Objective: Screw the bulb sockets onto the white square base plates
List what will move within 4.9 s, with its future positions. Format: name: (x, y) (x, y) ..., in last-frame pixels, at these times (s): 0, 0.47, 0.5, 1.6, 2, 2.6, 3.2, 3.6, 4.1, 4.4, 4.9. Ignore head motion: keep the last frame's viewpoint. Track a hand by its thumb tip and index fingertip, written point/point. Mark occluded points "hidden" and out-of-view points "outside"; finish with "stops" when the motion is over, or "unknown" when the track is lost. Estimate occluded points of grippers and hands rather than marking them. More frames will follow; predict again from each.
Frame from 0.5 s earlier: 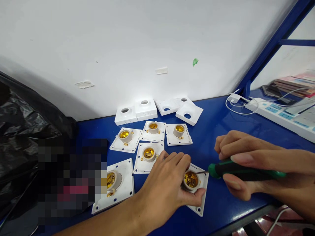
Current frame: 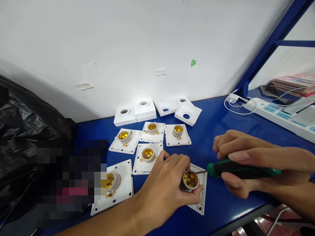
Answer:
green and black screwdriver: hidden hidden hidden (211, 161) (209, 169) (206, 157) (205, 152) (211, 148) (205, 148) (207, 156) (208, 154)
left hand: (193, 185)/(187, 181) (194, 187)/(186, 181) (195, 188)/(186, 181) (195, 186)/(192, 177) (198, 185)/(198, 177) (201, 186)/(197, 175) (203, 193)/(197, 174) (199, 190)/(193, 175) (198, 188)/(196, 174) (194, 186)/(194, 178) (195, 188)/(194, 179)

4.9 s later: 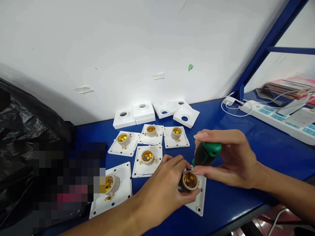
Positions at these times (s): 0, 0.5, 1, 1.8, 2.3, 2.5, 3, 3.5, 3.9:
green and black screwdriver: (204, 155) (203, 153) (200, 151) (202, 153) (206, 156) (206, 156) (207, 158) (206, 158) (208, 163)
left hand: (194, 189)/(193, 181) (194, 188)/(194, 179) (199, 197)/(196, 175) (196, 192)/(196, 171) (196, 190)/(198, 175) (197, 190)/(197, 175) (197, 190)/(195, 178) (196, 188)/(195, 179) (193, 187)/(197, 176)
right hand: (195, 175)/(204, 136) (196, 172)/(206, 136) (197, 165)/(199, 134) (198, 167)/(196, 138) (197, 172)/(198, 142) (198, 170)/(199, 140) (198, 174)/(195, 144) (202, 175)/(195, 144) (204, 178)/(193, 151)

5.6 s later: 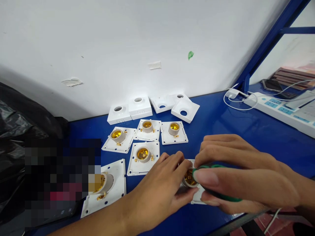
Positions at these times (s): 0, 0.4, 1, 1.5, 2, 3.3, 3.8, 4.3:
green and black screwdriver: (209, 172) (208, 173) (208, 177) (209, 176) (209, 177) (217, 182) (213, 175) (219, 178)
right hand: (202, 187)/(188, 175) (203, 178)/(184, 175) (207, 179)/(190, 176) (201, 183)/(189, 182) (195, 182)/(183, 189) (207, 189)/(197, 169) (215, 189)/(199, 165) (213, 185)/(196, 169)

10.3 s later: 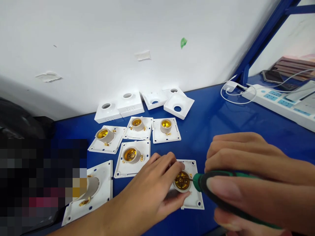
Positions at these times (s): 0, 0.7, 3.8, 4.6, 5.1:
green and black screwdriver: (214, 184) (218, 200) hidden (192, 131) (176, 143)
white square base plate with brass bulb socket: (184, 185) (180, 192) (166, 189) (168, 179) (169, 175)

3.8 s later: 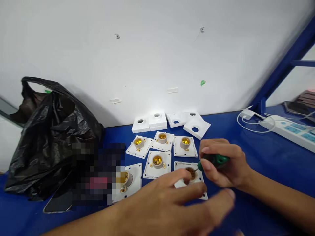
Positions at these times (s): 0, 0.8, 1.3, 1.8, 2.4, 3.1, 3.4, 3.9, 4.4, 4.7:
green and black screwdriver: (209, 161) (209, 144) (197, 153) (222, 194) stops
white square base plate with brass bulb socket: (190, 180) (188, 181) (188, 180) (188, 184) (171, 161) (179, 176) (182, 186) (179, 198) (173, 190) (172, 185)
white square cover with round hole: (197, 127) (197, 127) (194, 126) (185, 145) (199, 145) (195, 168) (194, 176) (188, 184) (173, 179) (172, 176)
right hand: (199, 160)/(204, 154) (195, 135)/(199, 137) (188, 132)/(190, 130) (191, 126)/(184, 137) (195, 127)/(182, 136) (189, 138)/(179, 146) (184, 143)/(180, 148) (184, 147)/(186, 155) (186, 203)/(172, 159) (184, 202)/(174, 157)

